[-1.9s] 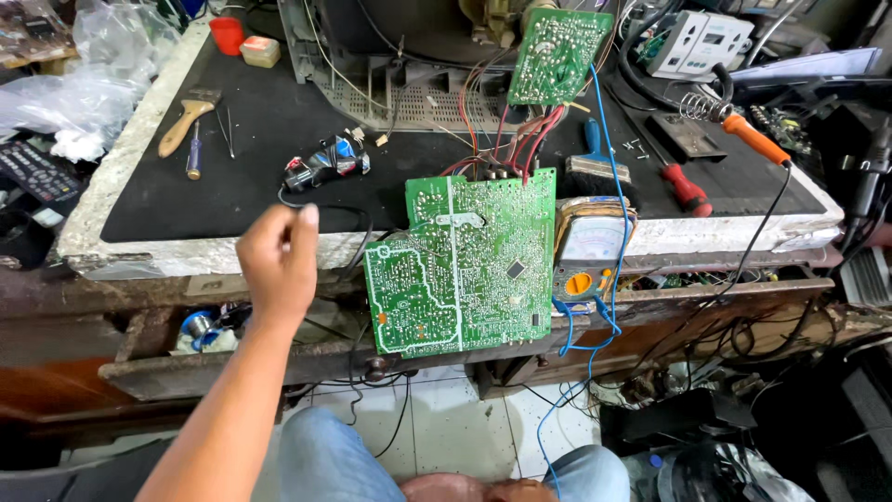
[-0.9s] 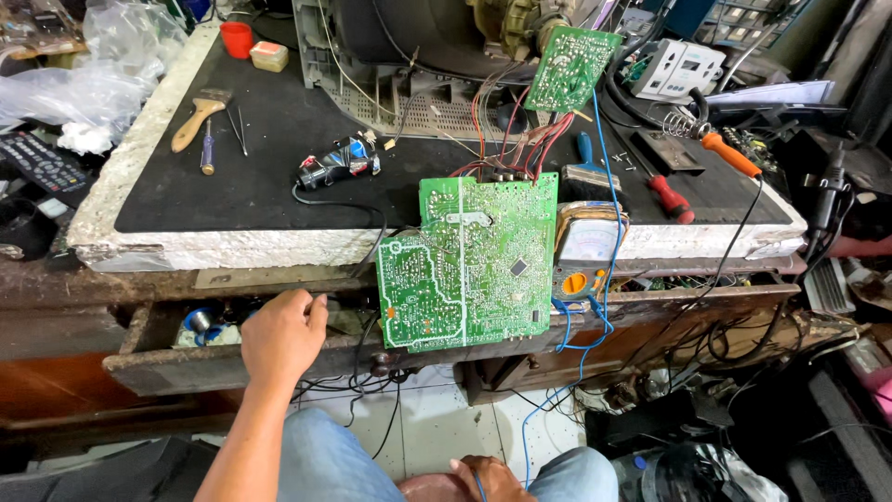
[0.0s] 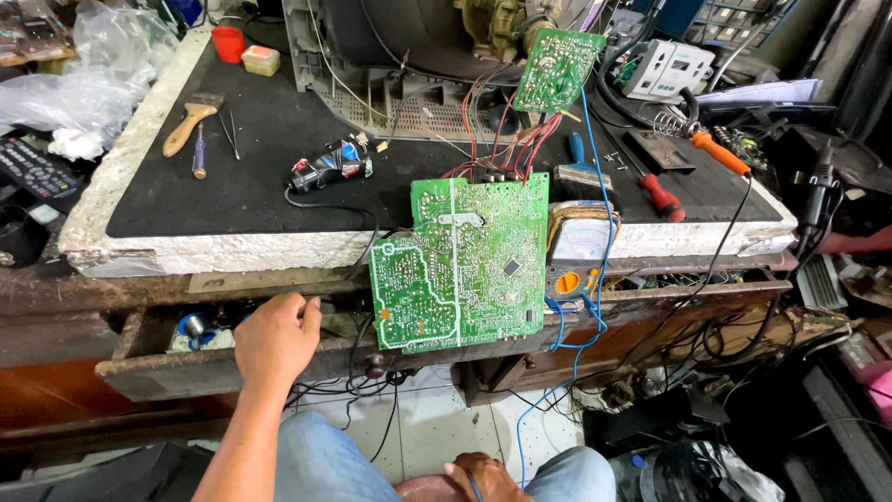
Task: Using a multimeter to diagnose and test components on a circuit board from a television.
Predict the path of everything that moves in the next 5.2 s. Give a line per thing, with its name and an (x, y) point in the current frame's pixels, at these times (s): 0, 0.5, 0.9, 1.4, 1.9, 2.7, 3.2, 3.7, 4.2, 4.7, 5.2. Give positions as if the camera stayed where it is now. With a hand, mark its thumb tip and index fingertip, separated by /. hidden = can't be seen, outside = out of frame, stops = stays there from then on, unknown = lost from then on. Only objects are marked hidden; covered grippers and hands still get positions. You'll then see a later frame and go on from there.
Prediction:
red multimeter probe with blue lead: hidden hidden hidden hidden hidden (599, 325) (588, 327) (560, 308) (568, 298) (587, 301) (584, 298)
left hand: (314, 301)/(295, 333) (314, 301)/(296, 335) (312, 301)/(295, 334) (310, 303)/(293, 338) (313, 303)/(296, 336) (393, 334)/(385, 370) (596, 218)/(594, 212) (581, 236)/(574, 215) (588, 239)/(579, 213) (586, 223)/(584, 217) (583, 218)/(580, 219)
right hand: (445, 463)/(448, 470) (445, 467)/(450, 471) (444, 466)/(458, 486) (601, 333)/(597, 332) (594, 317)/(588, 300) (582, 317)/(584, 299) (569, 307)/(577, 296) (551, 296)/(555, 286) (566, 300)/(561, 284) (571, 291)/(579, 286) (567, 287)/(574, 290)

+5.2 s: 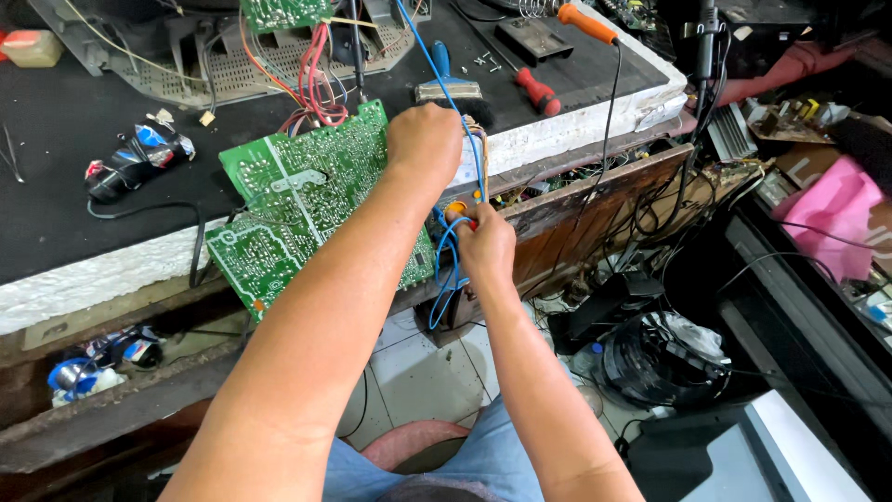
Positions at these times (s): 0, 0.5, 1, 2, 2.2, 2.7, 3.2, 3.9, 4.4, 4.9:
red multimeter probe with blue lead: (472, 224) (477, 226) (446, 223) (355, 205) (359, 201) (337, 211) stops
left hand: (442, 141)/(442, 142) (465, 150)/(459, 129) (310, 351)/(324, 355) (265, 345)/(270, 337) (266, 345)/(269, 337) (268, 347)/(273, 340) (268, 347)/(272, 341) (272, 341)/(268, 339) stops
right hand: (451, 218)/(462, 219) (463, 216)/(472, 227) (482, 233)/(451, 213) (342, 208)/(341, 194) (348, 204)/(347, 192) (323, 213)/(322, 202) (317, 211)/(314, 201) stops

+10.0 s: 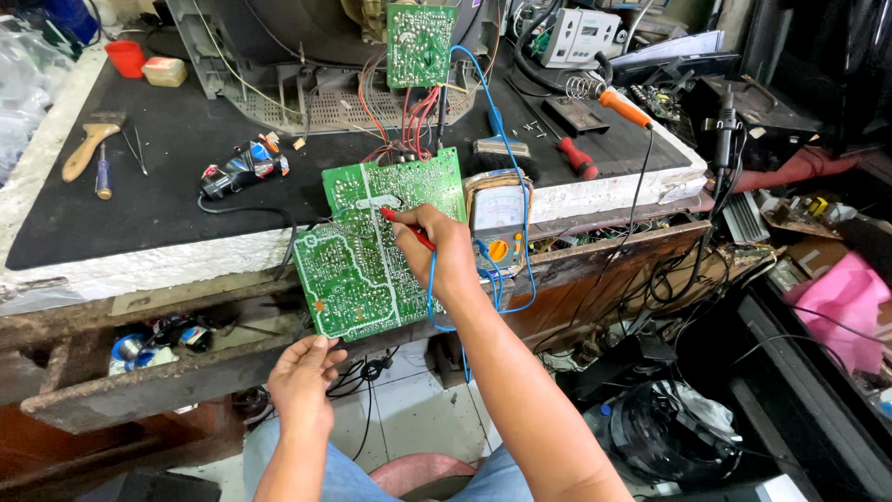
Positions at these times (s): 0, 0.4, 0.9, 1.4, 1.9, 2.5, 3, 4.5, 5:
red multimeter probe with blue lead: (408, 229) (408, 229) (409, 229) (407, 229) (405, 231) (405, 230) (426, 251) (514, 258) (514, 256)
right hand: (399, 228)/(394, 225) (398, 229)/(395, 226) (398, 230)/(396, 226) (398, 230)/(395, 225) (396, 231)/(393, 226) (395, 233)/(393, 228) (413, 251)/(409, 242) (501, 250)/(515, 272) (503, 246)/(516, 272)

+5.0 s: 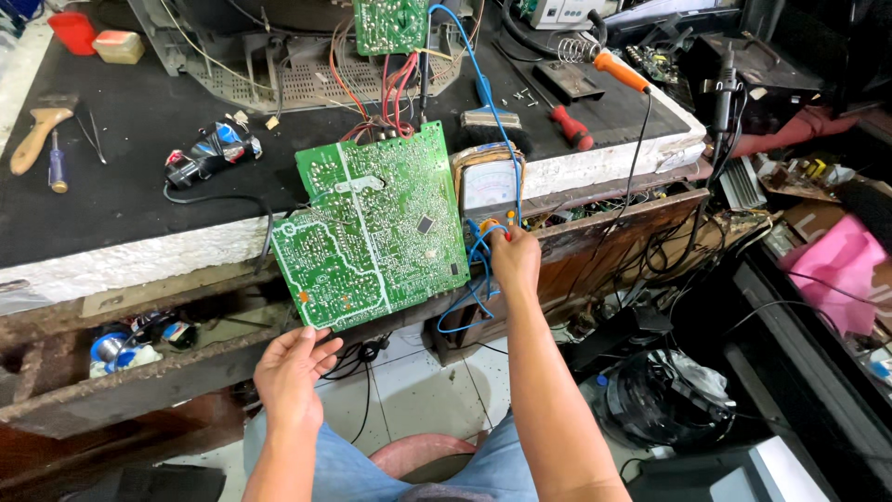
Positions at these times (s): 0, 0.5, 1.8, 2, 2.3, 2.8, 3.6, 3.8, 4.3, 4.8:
red multimeter probe with blue lead: (506, 236) (508, 227) (427, 235) (428, 235) (428, 234) (426, 234) (427, 232) stops
right hand: (494, 225)/(509, 252) (547, 215)/(503, 216) (413, 231)/(416, 223) (413, 229)/(415, 221) (414, 227)/(416, 220) (413, 227)/(414, 220) (415, 226)/(412, 221) (416, 227)/(413, 221) (422, 226)/(422, 220) (422, 226)/(422, 221)

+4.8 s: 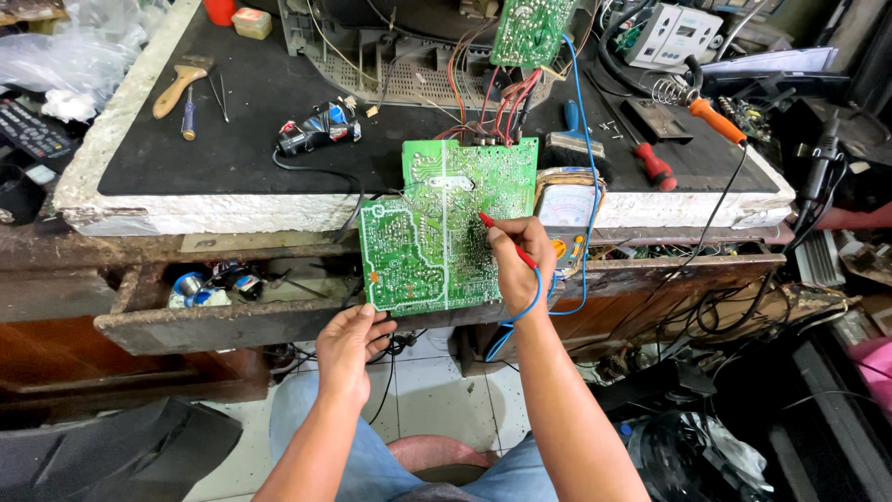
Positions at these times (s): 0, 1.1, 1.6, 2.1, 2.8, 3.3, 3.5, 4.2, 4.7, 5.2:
left hand: (371, 306)/(372, 309) (371, 306)/(372, 309) (369, 307)/(371, 310) (370, 305)/(370, 309) (369, 310)/(365, 308) (360, 287)/(350, 286) (386, 210)/(385, 212) (413, 136)/(409, 139) stops

